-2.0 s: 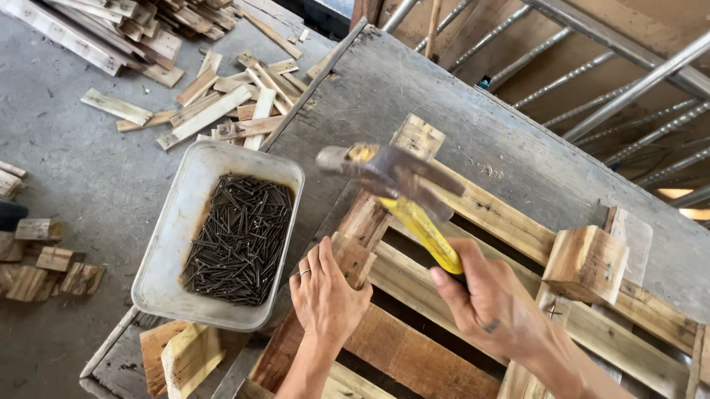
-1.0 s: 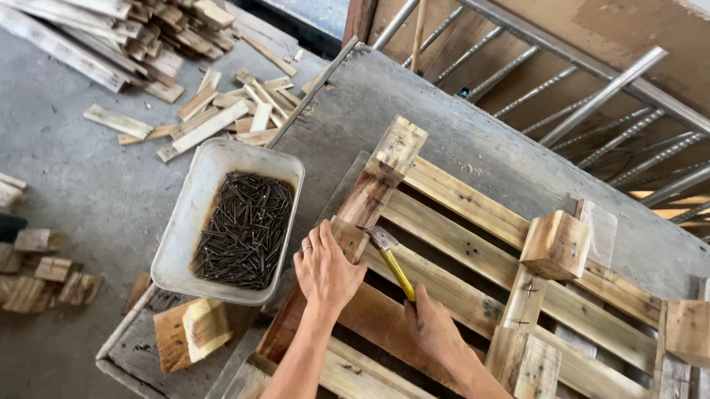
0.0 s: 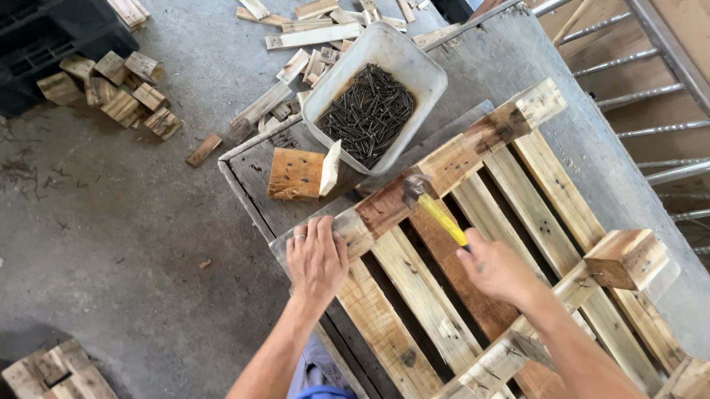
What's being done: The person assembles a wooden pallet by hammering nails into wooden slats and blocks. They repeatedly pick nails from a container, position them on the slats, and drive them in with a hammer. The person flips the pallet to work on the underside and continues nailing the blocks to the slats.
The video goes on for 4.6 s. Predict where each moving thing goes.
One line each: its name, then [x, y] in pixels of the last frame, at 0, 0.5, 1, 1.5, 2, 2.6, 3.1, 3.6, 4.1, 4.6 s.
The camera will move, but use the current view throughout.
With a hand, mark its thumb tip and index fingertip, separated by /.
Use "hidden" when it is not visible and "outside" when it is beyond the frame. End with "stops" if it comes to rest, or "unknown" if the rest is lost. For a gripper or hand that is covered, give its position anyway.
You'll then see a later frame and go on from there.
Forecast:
claw hammer with yellow and black handle: [444, 219] [442, 262] [425, 260] [430, 233] [443, 266] [448, 200] [479, 282] [391, 270] [403, 275] outside
left hand: [336, 234]/[330, 219] [337, 238]/[331, 219] [335, 237]/[330, 217] [333, 238]/[328, 216] [330, 241]/[326, 221] [324, 247]/[321, 227] [328, 242]/[325, 221] [328, 233]/[324, 211] [320, 220]/[316, 203] [320, 211]/[309, 206]
right hand: [457, 248]/[470, 248] [435, 285]/[440, 291] [426, 286]/[432, 287] [446, 265]/[456, 266] [441, 295]/[446, 299] [467, 257]/[472, 258] [446, 302]/[450, 299] [398, 302]/[406, 304] [400, 302]/[410, 300] outside

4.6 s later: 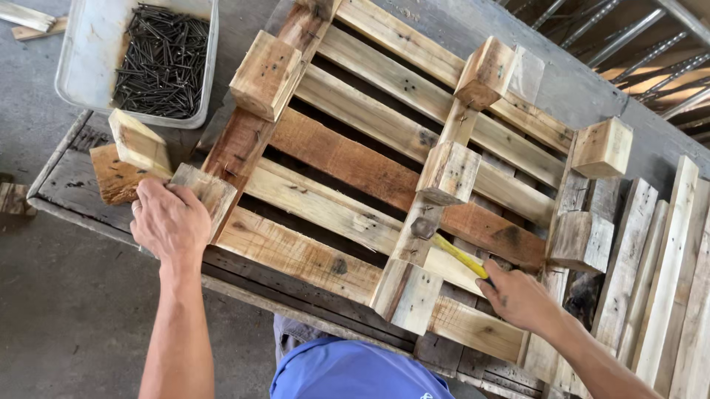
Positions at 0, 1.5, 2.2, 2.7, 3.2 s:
claw hammer with yellow and black handle: [464, 258] [497, 293] [472, 305] [491, 256] [478, 266]
left hand: [175, 186]/[162, 187] [159, 216]/[162, 216] [156, 213]/[156, 212] [163, 207]/[160, 204] [160, 207]/[157, 205]
right hand: [475, 279]/[487, 275] [510, 317]/[516, 300] [482, 325]/[485, 328] [503, 280]/[518, 284] [487, 290]/[493, 297]

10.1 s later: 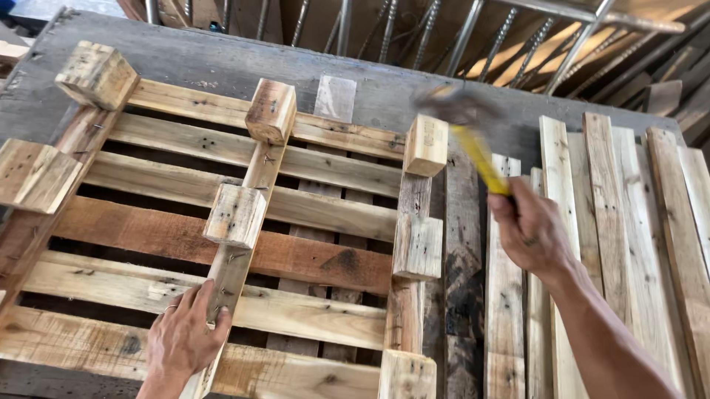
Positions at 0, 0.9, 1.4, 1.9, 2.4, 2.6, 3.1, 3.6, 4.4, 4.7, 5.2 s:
claw hammer with yellow and black handle: [480, 161] [447, 220] [480, 283] [453, 294] [552, 320] [474, 332] [474, 316] [492, 344] [488, 340] [530, 353] [484, 355]
left hand: [221, 309]/[204, 278] [213, 306]/[203, 280] [211, 314]/[204, 294] [224, 307]/[216, 290] [231, 305]/[221, 292] [231, 303]/[223, 292] [236, 296]/[227, 292] [246, 293]/[233, 298] [247, 285]/[235, 284] [233, 291]/[210, 283] [187, 310]/[165, 295]
right hand: [496, 206]/[496, 212] [454, 242]/[455, 254] [495, 318]/[491, 324] [480, 326]/[476, 317] [507, 334]/[507, 331] [490, 350]/[498, 356] [485, 345]/[489, 342] [519, 380]/[535, 379] [513, 359]/[524, 370] [535, 383]/[537, 394] [515, 387]/[512, 388]

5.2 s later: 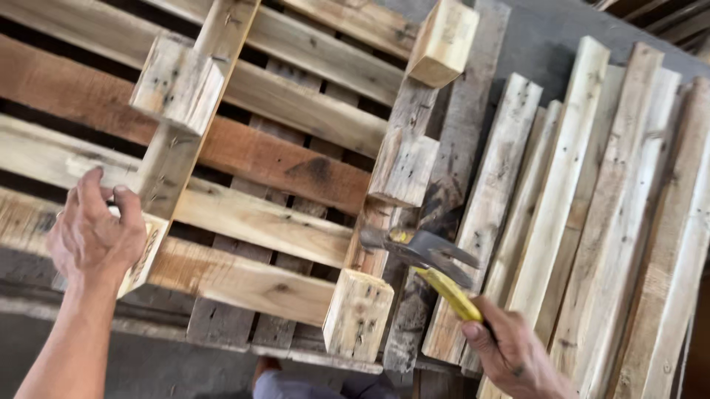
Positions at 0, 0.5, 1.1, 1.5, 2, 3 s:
claw hammer with yellow and black handle: [446, 288] [405, 255] [428, 295] [426, 294] [477, 162] [501, 160]
left hand: [122, 190]/[95, 167] [127, 194]/[102, 172] [115, 195]/[96, 174] [108, 203]/[91, 181] [85, 220]/[81, 214] [101, 209]/[100, 201]
right hand: [468, 323]/[464, 322] [444, 288]/[450, 287] [444, 313]/[455, 309] [442, 314]/[448, 308] [494, 200]/[481, 204] [491, 190]/[491, 197]

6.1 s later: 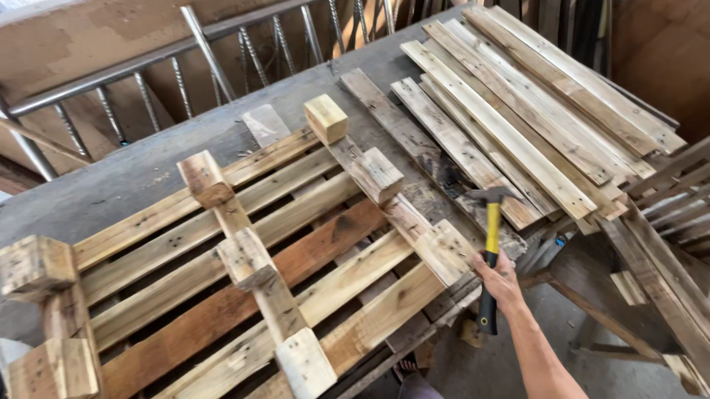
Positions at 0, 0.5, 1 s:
claw hammer with yellow and black handle: [491, 244] [454, 260] [454, 260]
short whitish wooden slat: [464, 153] [464, 153] [445, 159]
right hand: [473, 256]/[479, 255] [470, 258]/[471, 234] [469, 226]/[494, 210]

